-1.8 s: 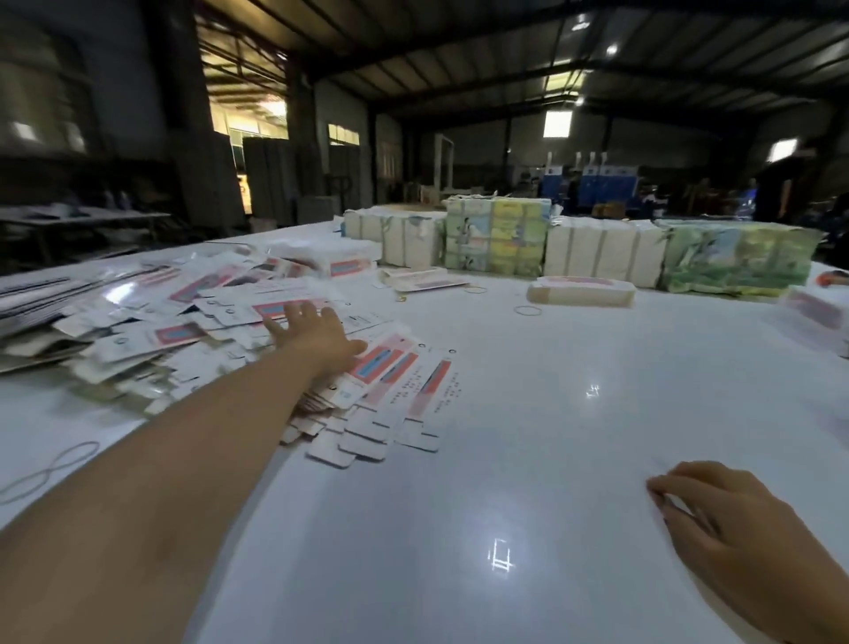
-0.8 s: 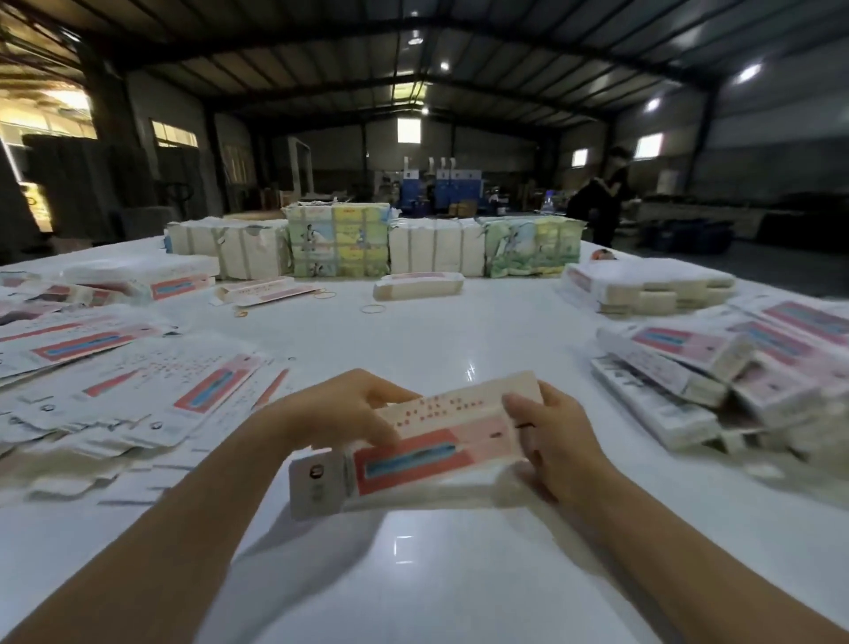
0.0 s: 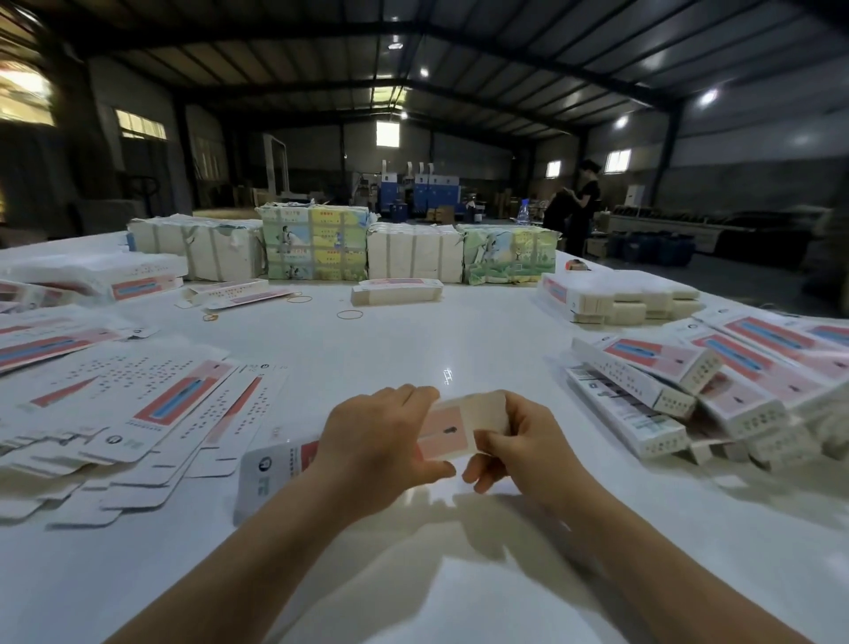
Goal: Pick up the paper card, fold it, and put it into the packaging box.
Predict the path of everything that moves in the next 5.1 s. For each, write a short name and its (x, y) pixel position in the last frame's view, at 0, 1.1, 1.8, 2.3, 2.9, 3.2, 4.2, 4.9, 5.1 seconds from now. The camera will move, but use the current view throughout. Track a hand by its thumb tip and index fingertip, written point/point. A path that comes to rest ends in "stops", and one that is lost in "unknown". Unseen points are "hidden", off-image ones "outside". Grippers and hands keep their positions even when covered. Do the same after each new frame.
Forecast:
pink and white packaging box: (378, 449) (386, 429) (383, 450) (376, 460) (360, 453) (368, 455) (364, 464) (364, 471) (348, 465)
left hand: (458, 460)/(438, 387) (426, 462)/(395, 407) (440, 461)/(414, 398) (447, 461)/(427, 396) (433, 447)/(421, 383) (437, 451)/(425, 384) (419, 493)/(407, 421) (435, 491)/(408, 420) (430, 477)/(414, 405)
right hand: (479, 439)/(462, 420) (471, 416)/(451, 404) (472, 441)/(451, 401) (461, 433)/(458, 422) (460, 417)/(444, 401) (470, 414)/(450, 407) (482, 426)/(469, 442) (478, 417)/(461, 407) (465, 431)/(456, 403)

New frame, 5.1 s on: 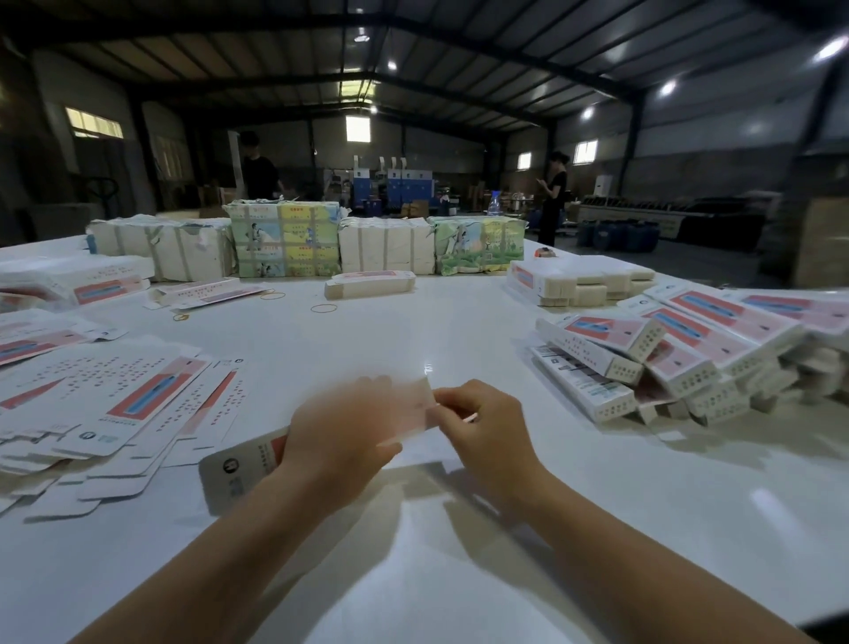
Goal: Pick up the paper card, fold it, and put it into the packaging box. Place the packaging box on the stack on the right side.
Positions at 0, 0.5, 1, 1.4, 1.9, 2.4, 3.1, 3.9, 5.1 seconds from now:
pink and white packaging box: (322, 438) (399, 351) (793, 313) (775, 311) stops
pink and white packaging box: hidden hidden hidden hidden hidden (114, 368) (252, 361) (367, 429) (364, 394)
left hand: (402, 450)/(385, 384) (410, 412)/(383, 351) (402, 445)/(418, 432) (401, 435)/(407, 440) (272, 373)/(268, 367) (148, 384)/(104, 356) (237, 330)/(243, 322) (435, 458)/(407, 365) (401, 422)/(366, 382)
right hand: (432, 404)/(423, 379) (449, 392)/(459, 337) (732, 336)/(735, 307) (507, 334)/(490, 319) (424, 426)/(414, 426) (426, 433)/(416, 428) (422, 418)/(412, 413) (445, 402)/(430, 403) (499, 362)/(491, 367)

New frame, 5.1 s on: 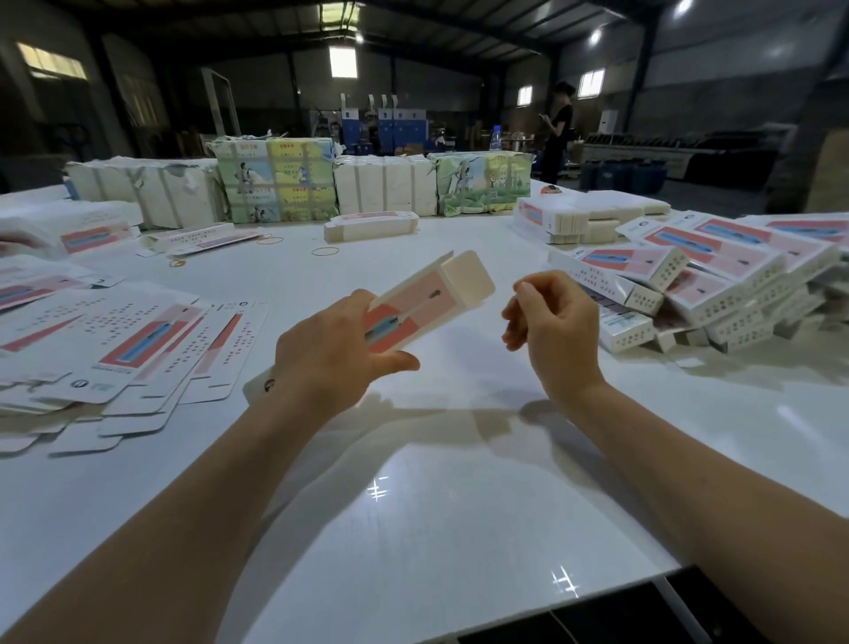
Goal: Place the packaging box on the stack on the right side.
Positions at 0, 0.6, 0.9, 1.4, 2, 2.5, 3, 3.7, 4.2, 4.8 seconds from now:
pink and white packaging box: (378, 325) (378, 352) (380, 359) (381, 356) (373, 365) (375, 362) (378, 356) (381, 357) (390, 359) (390, 355)
left hand: (419, 352)/(380, 313) (426, 375)/(392, 333) (426, 380)/(391, 339) (426, 377)/(390, 340) (437, 371)/(397, 332) (435, 365)/(404, 311) (410, 387)/(386, 320) (441, 357)/(400, 306) (447, 367)/(411, 312) (413, 394)/(400, 340)
right hand: (519, 288)/(511, 293) (471, 340)/(461, 287) (471, 346)/(446, 303) (468, 319)/(493, 267) (464, 309)/(440, 318) (471, 326)/(467, 312) (475, 338)/(470, 326) (467, 310)/(462, 308) (473, 311)/(459, 302) (444, 366)/(426, 314)

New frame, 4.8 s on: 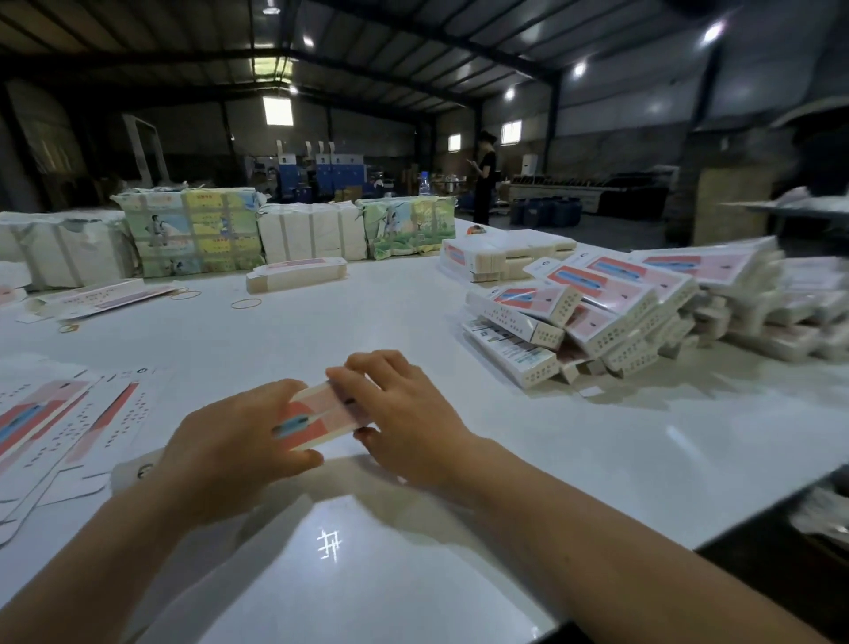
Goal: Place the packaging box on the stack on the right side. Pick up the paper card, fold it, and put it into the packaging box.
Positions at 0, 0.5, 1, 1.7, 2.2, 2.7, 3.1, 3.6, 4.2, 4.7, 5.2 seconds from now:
pink and white packaging box: (259, 433) (576, 171) hidden hidden hidden (612, 269) stops
pink and white packaging box: hidden hidden hidden hidden outside (273, 409) (289, 432) (275, 431) (275, 436) (280, 401) (291, 420)
right hand: (356, 421)/(334, 370) (608, 207)/(616, 183) (579, 239)/(581, 202) (348, 421)/(345, 428) (351, 428)/(338, 421) (376, 374)/(356, 381) (371, 359)/(348, 379) (363, 390)/(344, 387) (373, 400)/(361, 391) (392, 356)/(387, 354) (368, 374)/(360, 364)

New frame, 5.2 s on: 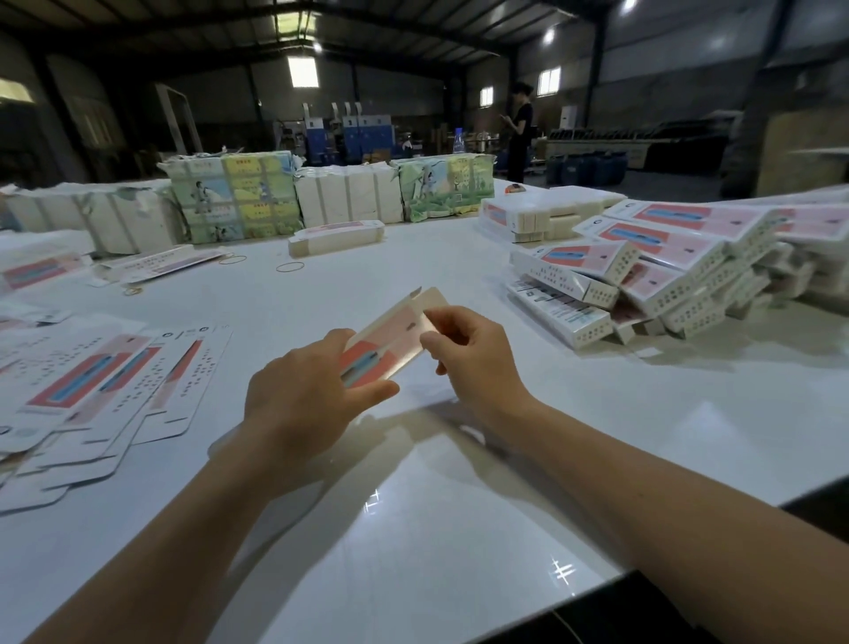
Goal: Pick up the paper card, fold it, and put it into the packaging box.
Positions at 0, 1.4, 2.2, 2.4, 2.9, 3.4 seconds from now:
pink and white packaging box: (348, 372) (339, 388) (347, 377) (337, 376) (331, 385) (340, 388)
left hand: (393, 380)/(357, 339) (397, 384)/(360, 344) (397, 383)/(358, 336) (391, 386)/(356, 325) (384, 397)/(351, 338) (397, 403)/(360, 344)
right hand: (420, 328)/(412, 318) (419, 339)/(420, 333) (426, 331)/(419, 319) (429, 336)/(419, 320) (432, 329)/(414, 340) (429, 327)/(426, 337)

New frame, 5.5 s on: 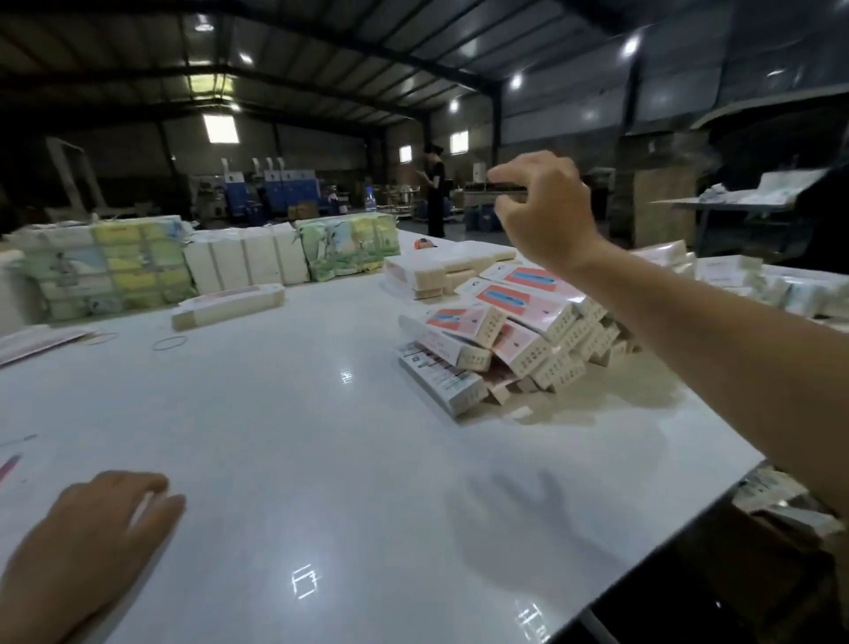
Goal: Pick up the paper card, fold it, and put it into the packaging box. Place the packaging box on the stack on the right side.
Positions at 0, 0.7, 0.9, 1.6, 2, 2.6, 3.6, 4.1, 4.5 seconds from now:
pink and white packaging box: hidden hidden outside (79, 431) (185, 505) (178, 479) (134, 490) (139, 506) (138, 524)

